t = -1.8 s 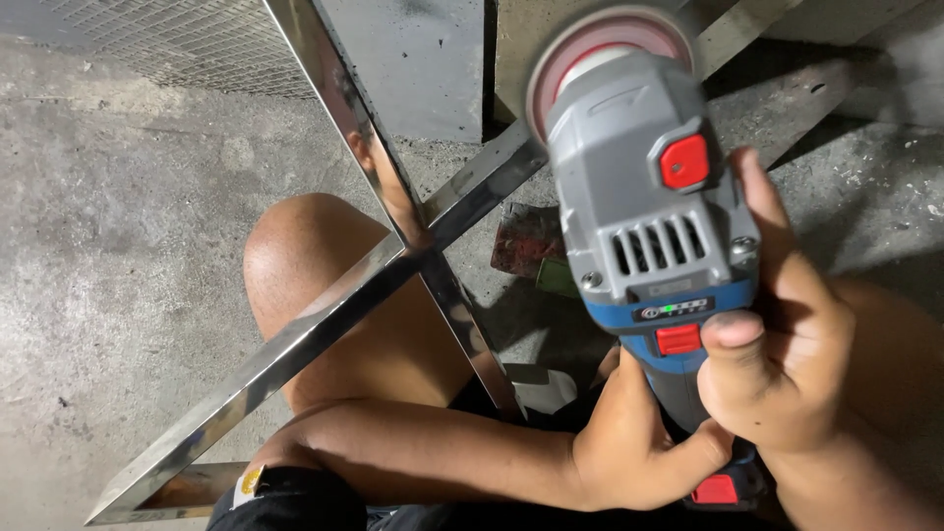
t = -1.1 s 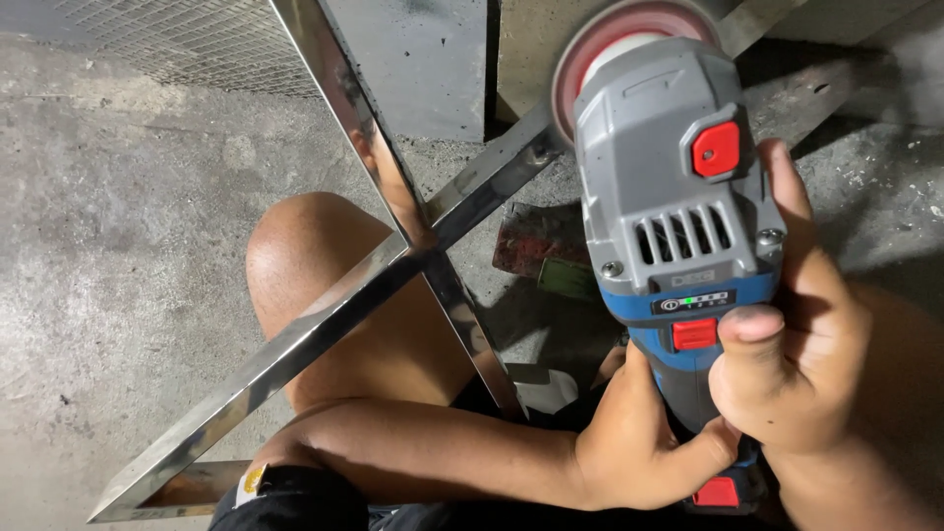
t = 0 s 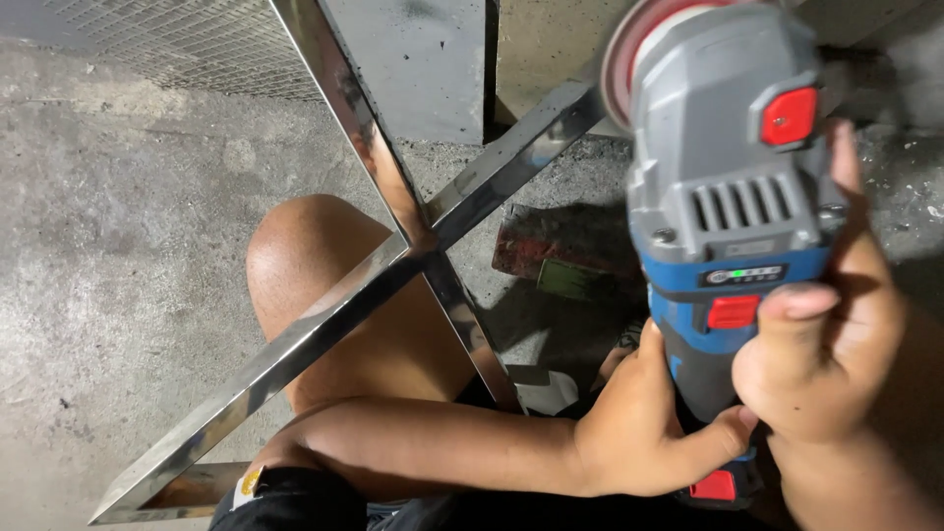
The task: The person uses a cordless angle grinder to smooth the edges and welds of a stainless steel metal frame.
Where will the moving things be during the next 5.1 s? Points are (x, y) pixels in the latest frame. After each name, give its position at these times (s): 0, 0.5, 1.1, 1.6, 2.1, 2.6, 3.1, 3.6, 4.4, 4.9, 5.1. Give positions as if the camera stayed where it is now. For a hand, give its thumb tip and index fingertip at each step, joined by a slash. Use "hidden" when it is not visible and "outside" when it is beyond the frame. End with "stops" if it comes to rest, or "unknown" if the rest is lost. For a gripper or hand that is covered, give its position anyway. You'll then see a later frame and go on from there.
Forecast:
blue and gray cordless angle grinder: (729, 211) (716, 228) (694, 234) (681, 238) (663, 239) (658, 236) (669, 228) (697, 212) (716, 199) (717, 194) (687, 220)
left hand: (736, 423)/(701, 301) (731, 424)/(702, 304) (733, 422)/(701, 309) (731, 421)/(708, 318) (725, 416)/(712, 322) (723, 414)/(713, 325) (721, 410)/(699, 314) (723, 407)/(698, 302) (731, 405)/(699, 296) (731, 403)/(700, 295) (729, 407)/(702, 303)
right hand: (796, 294)/(832, 138) (773, 305)/(815, 153) (745, 325)/(771, 170) (741, 326)/(746, 195) (728, 321)/(727, 194) (727, 314)/(729, 183) (730, 313)/(748, 162) (744, 301)/(777, 159) (769, 286)/(781, 145) (767, 279)/(795, 134) (743, 306)/(764, 164)

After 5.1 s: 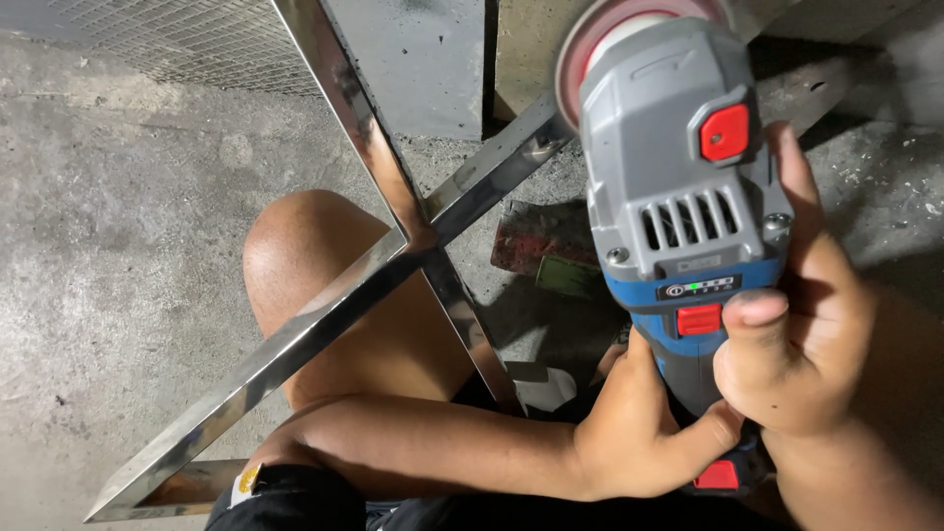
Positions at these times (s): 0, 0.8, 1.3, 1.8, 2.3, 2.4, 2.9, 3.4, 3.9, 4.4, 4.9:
blue and gray cordless angle grinder: (686, 221) (703, 205) (698, 212) (682, 225) (676, 232) (687, 222) (691, 218) (680, 233) (698, 217) (719, 199) (727, 192)
right hand: (741, 308)/(762, 166) (749, 291)/(782, 142) (745, 302)/(769, 155) (736, 311)/(756, 159) (737, 320)/(741, 179) (741, 312)/(760, 167) (746, 303)/(771, 152) (740, 314)/(753, 169) (750, 301)/(782, 151) (773, 283)/(809, 129) (784, 272)/(818, 120)

